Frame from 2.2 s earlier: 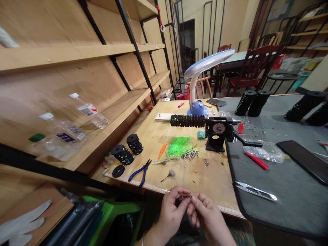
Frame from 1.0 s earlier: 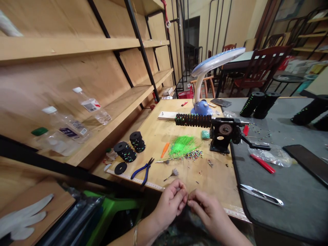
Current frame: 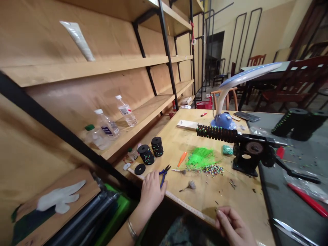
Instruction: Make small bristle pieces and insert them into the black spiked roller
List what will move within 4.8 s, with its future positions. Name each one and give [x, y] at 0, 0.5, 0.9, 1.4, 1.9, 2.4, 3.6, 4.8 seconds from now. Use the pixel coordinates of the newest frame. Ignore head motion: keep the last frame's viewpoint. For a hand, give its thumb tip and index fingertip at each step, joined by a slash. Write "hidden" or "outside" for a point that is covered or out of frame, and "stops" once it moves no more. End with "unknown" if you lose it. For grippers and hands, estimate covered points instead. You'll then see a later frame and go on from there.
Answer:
blue-handled pliers: [164, 174] [187, 212] [199, 225] [200, 224] [185, 215] [164, 204] [195, 222] [167, 181]
left hand: [165, 179]/[161, 172] [182, 212]/[185, 211] [195, 226]/[198, 230] [196, 225]/[198, 232] [179, 212]/[185, 219] [159, 204]/[164, 204] [190, 222]/[193, 227] [166, 186]/[166, 180]

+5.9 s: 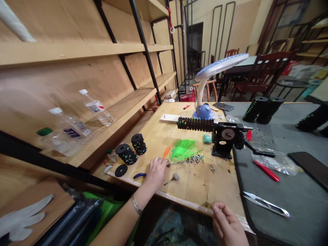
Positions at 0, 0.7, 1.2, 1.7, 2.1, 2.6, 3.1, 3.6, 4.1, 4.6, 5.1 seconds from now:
small dark-tufted tool with pale stem: [168, 165] [183, 211] [191, 220] [193, 222] [192, 222] [188, 217] [186, 216] [188, 219] [190, 222] stops
left hand: [163, 165]/[170, 164] [189, 214]/[184, 218] [199, 222]/[194, 228] [201, 224]/[195, 231] [201, 222]/[195, 230] [197, 218]/[192, 226] [195, 215]/[190, 223] [193, 219]/[192, 227] [195, 224]/[193, 230] [196, 228]/[194, 232] [192, 228]/[195, 231]
right hand: [215, 204]/[213, 210] [206, 211]/[204, 217] [199, 218]/[199, 227] [199, 217]/[198, 227] [198, 218]/[199, 227] [199, 218]/[199, 229] [199, 220]/[201, 232] [198, 218]/[200, 230] [196, 218]/[196, 225] [202, 214]/[202, 224] [201, 215]/[201, 224]

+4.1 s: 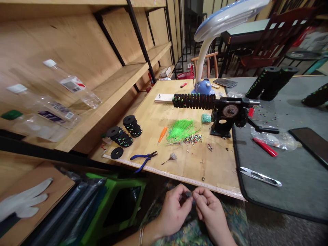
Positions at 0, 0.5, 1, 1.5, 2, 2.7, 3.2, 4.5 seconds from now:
small dark-tufted tool with pale stem: [188, 195] [187, 196] [187, 196] [184, 187] [171, 177] [181, 192] [182, 191] [184, 194]
left hand: [192, 196]/[190, 201] [193, 199]/[192, 202] [190, 199]/[192, 201] [187, 189]/[187, 192] [179, 177]/[178, 181] [190, 192]/[184, 199] [190, 193]/[184, 199] [190, 197]/[186, 198]
right hand: [193, 191]/[193, 196] [199, 188]/[199, 195] [198, 189]/[197, 195] [191, 198]/[195, 206] [198, 202]/[201, 208] [193, 197]/[194, 204] [195, 197]/[198, 204] [192, 194]/[194, 203]

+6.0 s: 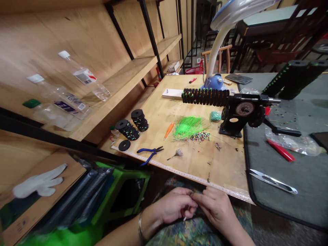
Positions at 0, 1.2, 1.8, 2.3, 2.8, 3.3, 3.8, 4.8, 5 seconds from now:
small dark-tufted tool with pale stem: [187, 208] [189, 188] [191, 186] [191, 187] [191, 188] [188, 189] [185, 175] [185, 180] [187, 182]
left hand: [195, 207]/[194, 203] [195, 192]/[193, 195] [193, 190]/[194, 194] [191, 191]/[193, 194] [192, 194]/[194, 195] [196, 192]/[198, 193] [189, 175]/[188, 182] [201, 186]/[197, 190] [199, 186]/[198, 191]
right hand: [196, 198]/[189, 195] [199, 190]/[197, 195] [199, 193]/[196, 196] [201, 194]/[197, 198] [202, 192]/[200, 196] [201, 190]/[198, 193] [204, 195]/[208, 202] [208, 190]/[207, 196] [213, 191]/[210, 172]

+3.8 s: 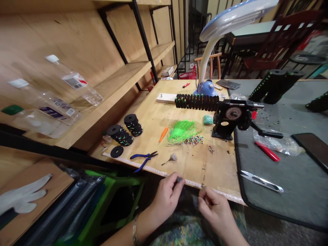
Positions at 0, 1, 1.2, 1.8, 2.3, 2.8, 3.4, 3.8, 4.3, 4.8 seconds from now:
small dark-tufted tool with pale stem: [179, 180] [178, 185] [181, 187] [177, 183] [153, 146] [151, 149] stops
fluffy gray tufted tool with thin stem: [172, 158] [172, 158] [172, 158] [172, 158] [172, 158] [174, 159] [189, 186] [189, 188] [184, 192] [180, 193]
left hand: [183, 180]/[183, 187] [195, 190]/[191, 194] [193, 191]/[192, 195] [181, 184]/[182, 187] [152, 147]/[155, 142] [172, 164]/[175, 156] [194, 192]/[189, 189] [196, 195]/[192, 192] [194, 196]/[189, 200] [191, 195]/[186, 199]
right hand: [198, 199]/[202, 206] [201, 194]/[201, 201] [206, 195]/[203, 176] [189, 192]/[191, 198] [199, 184]/[198, 192] [200, 184]/[199, 189] [197, 190]/[196, 192] [196, 190]/[195, 193] [195, 195]/[196, 202] [191, 199]/[193, 209]

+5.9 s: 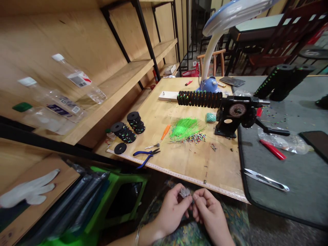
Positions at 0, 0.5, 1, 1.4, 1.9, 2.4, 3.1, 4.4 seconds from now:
fluffy gray tufted tool with thin stem: [184, 193] [187, 196] [185, 194] [182, 194] [171, 194] [152, 180] [171, 189] [178, 159]
left hand: [196, 193]/[190, 200] [198, 198]/[191, 202] [195, 198]/[191, 202] [194, 197]/[192, 199] [184, 199]/[181, 203] [165, 184]/[164, 186] [183, 189]/[183, 194] [225, 190]/[216, 190]
right hand: [193, 192]/[193, 200] [197, 189]/[197, 196] [199, 190]/[198, 196] [195, 192]/[194, 197] [188, 198]/[187, 206] [203, 176]/[203, 182] [191, 199]/[187, 184] [224, 186]/[218, 186]

